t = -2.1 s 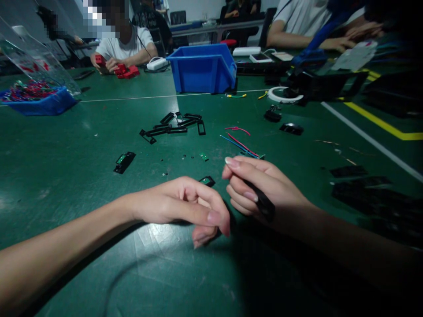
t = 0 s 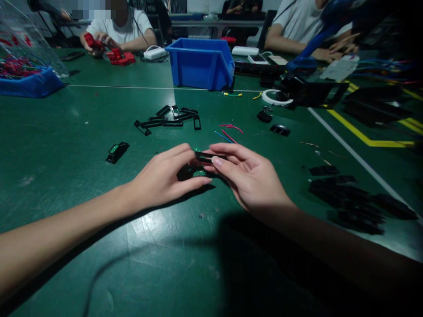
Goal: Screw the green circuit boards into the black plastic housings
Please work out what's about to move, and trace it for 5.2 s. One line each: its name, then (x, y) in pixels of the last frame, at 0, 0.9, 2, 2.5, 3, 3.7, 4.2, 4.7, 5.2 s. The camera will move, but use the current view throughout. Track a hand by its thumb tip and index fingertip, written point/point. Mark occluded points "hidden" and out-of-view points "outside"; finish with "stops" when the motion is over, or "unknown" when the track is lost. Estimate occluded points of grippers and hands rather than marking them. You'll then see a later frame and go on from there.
black rectangular plastic frame: (207, 158) (203, 156) (197, 169) (198, 171) stops
left hand: (208, 181)/(198, 170) (198, 160)/(191, 155) (185, 180)/(189, 170) (186, 181)/(189, 172) stops
right hand: (209, 159)/(210, 149) (206, 162)/(209, 152) (205, 175)/(204, 169) (205, 176)/(202, 170) (204, 177)/(201, 172) stops

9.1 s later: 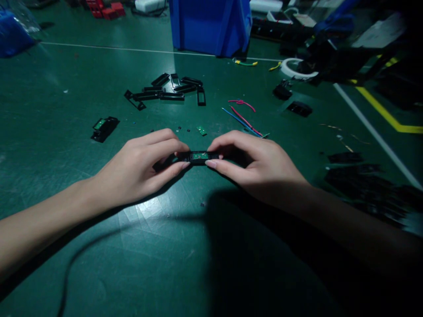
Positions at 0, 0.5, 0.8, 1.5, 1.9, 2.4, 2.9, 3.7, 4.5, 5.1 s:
left hand: (187, 169)/(190, 156) (187, 168)/(189, 156) (187, 168)/(190, 156) (187, 168)/(189, 157) (187, 167)/(189, 156) (187, 168)/(189, 158) (187, 169)/(190, 156) (183, 163)/(185, 161) (182, 163)/(183, 162) (183, 164)/(182, 164)
right hand: (209, 162)/(207, 156) (208, 163)/(207, 157) (209, 163)/(207, 157) (209, 164)/(208, 159) (208, 164)/(208, 159) (210, 163)/(209, 158) (214, 154)/(209, 151) stops

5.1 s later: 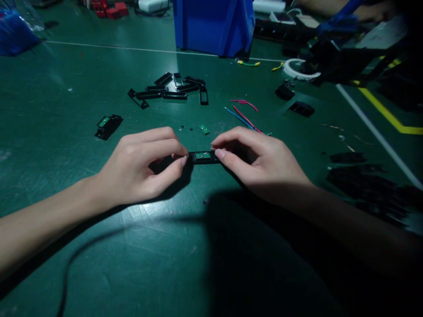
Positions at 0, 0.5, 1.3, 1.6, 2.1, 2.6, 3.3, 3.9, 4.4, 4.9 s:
left hand: (186, 162)/(185, 162) (188, 162)/(187, 163) (186, 168)/(187, 169) (186, 170)/(186, 172) (186, 176)/(186, 176) (187, 174)/(187, 178) (187, 175)/(187, 178) (188, 170)/(185, 174) (192, 167)/(191, 157) (192, 168)/(192, 159)
right hand: (217, 152)/(212, 148) (217, 153)/(211, 150) (216, 155)/(210, 153) (217, 154)/(211, 154) (217, 154)/(210, 153) (217, 154)/(209, 154) (215, 154)/(210, 154) (216, 156)/(210, 155) (212, 159)/(208, 154) (209, 165)/(201, 158)

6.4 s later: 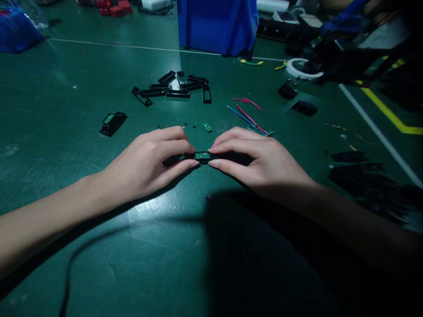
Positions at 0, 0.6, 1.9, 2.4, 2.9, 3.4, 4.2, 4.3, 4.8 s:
black housing with green circuit board: (203, 158) (203, 159) (203, 157) (203, 160) (203, 162) (203, 163) (205, 161) (206, 163) (207, 168)
left hand: (199, 166)/(197, 160) (199, 167)/(196, 160) (197, 165)/(198, 152) (199, 170)/(201, 154) (200, 173)/(202, 159) (199, 175)/(204, 158) (200, 174)/(191, 165) (199, 175)/(193, 166) (199, 177)/(195, 173)
right hand: (213, 163)/(206, 158) (212, 164)/(205, 158) (210, 169)/(209, 160) (212, 172)/(210, 165) (211, 175)/(210, 168) (212, 173)/(210, 166) (212, 171)/(211, 165) (210, 174)/(211, 166) (209, 181)/(219, 179)

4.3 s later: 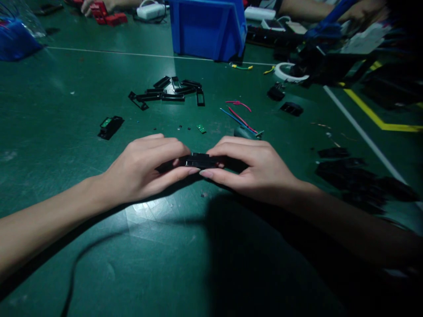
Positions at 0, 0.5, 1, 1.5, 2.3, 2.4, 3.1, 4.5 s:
left hand: (193, 173)/(188, 165) (193, 175)/(189, 171) (193, 175)/(185, 171) (192, 175)/(190, 165) (193, 175)/(190, 164) (195, 174)/(185, 166) (196, 173)/(175, 176) (193, 174)/(184, 179)
right hand: (204, 172)/(205, 165) (203, 179)/(213, 177) (202, 176)/(212, 176) (202, 175)/(211, 175) (203, 175)/(211, 176) (203, 175)/(211, 175) (203, 176)/(212, 176) (214, 167)/(222, 180)

